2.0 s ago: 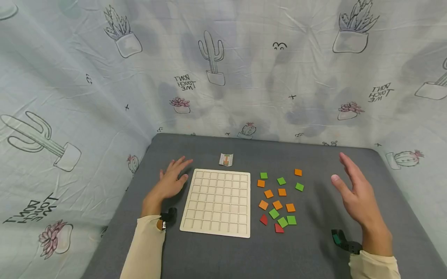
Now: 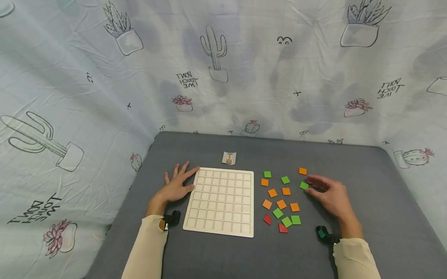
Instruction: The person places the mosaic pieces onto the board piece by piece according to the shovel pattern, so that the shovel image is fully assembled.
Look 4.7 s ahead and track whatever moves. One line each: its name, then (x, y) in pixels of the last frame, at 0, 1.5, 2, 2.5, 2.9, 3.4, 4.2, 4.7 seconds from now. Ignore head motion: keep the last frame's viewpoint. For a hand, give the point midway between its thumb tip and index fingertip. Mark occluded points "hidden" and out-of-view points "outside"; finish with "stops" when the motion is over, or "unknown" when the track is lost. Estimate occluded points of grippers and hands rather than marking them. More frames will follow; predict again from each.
green square tile: (305, 186) (298, 171) (279, 161) (259, 158) (242, 158) (229, 164) (219, 172) (218, 173)
right hand: (307, 185) (300, 171) (282, 162) (260, 157) (242, 158) (228, 163) (217, 172) (214, 172)

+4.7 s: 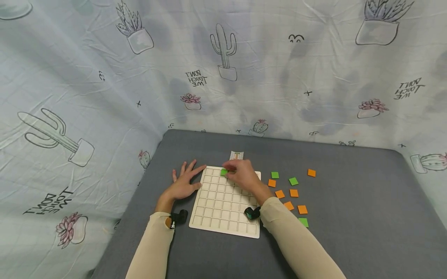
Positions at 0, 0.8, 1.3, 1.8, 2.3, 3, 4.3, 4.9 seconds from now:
right hand: (221, 171) (220, 172) (221, 173) (228, 172) (253, 176) (293, 181) stops

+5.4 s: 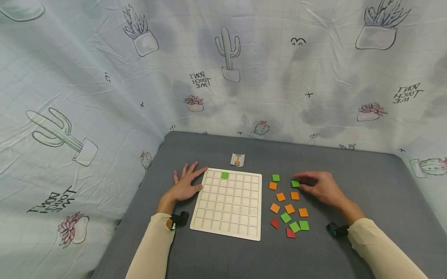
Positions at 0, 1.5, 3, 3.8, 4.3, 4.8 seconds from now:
green square tile: (295, 184) (267, 167) (239, 175) (233, 181) stops
right hand: (296, 184) (268, 168) (238, 174) (232, 180) (230, 181) (229, 182)

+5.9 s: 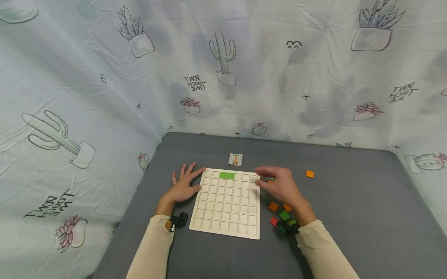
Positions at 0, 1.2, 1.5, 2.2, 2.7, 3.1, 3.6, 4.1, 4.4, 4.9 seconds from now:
green square tile: (303, 223) (303, 223) (303, 223) (303, 223) (303, 223) (302, 223) (306, 217) (296, 197) (289, 186) (277, 171)
right hand: (254, 178) (308, 214) (310, 222) (303, 223) (304, 225) (304, 225) (308, 218) (299, 199) (292, 188) (280, 172)

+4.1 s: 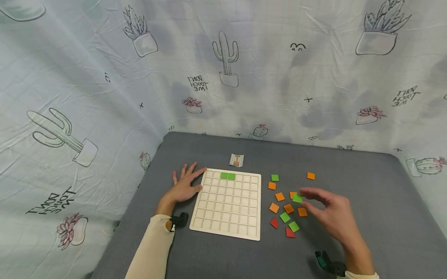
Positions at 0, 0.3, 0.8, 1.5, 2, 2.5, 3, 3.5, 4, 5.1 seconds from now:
green square tile: (298, 198) (291, 187) (278, 172) (264, 164) (252, 165) (244, 171) (242, 175) stops
right hand: (301, 200) (293, 189) (281, 172) (266, 163) (253, 165) (244, 171) (241, 175) (239, 176) (238, 177) (256, 181)

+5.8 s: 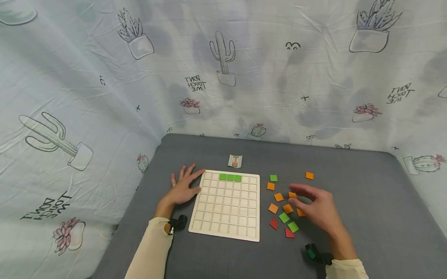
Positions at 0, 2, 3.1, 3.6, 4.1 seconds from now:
orange square tile: (301, 213) (301, 212) (305, 193) (295, 179) (283, 169)
right hand: (288, 196) (301, 211) (307, 195) (297, 181) (285, 170)

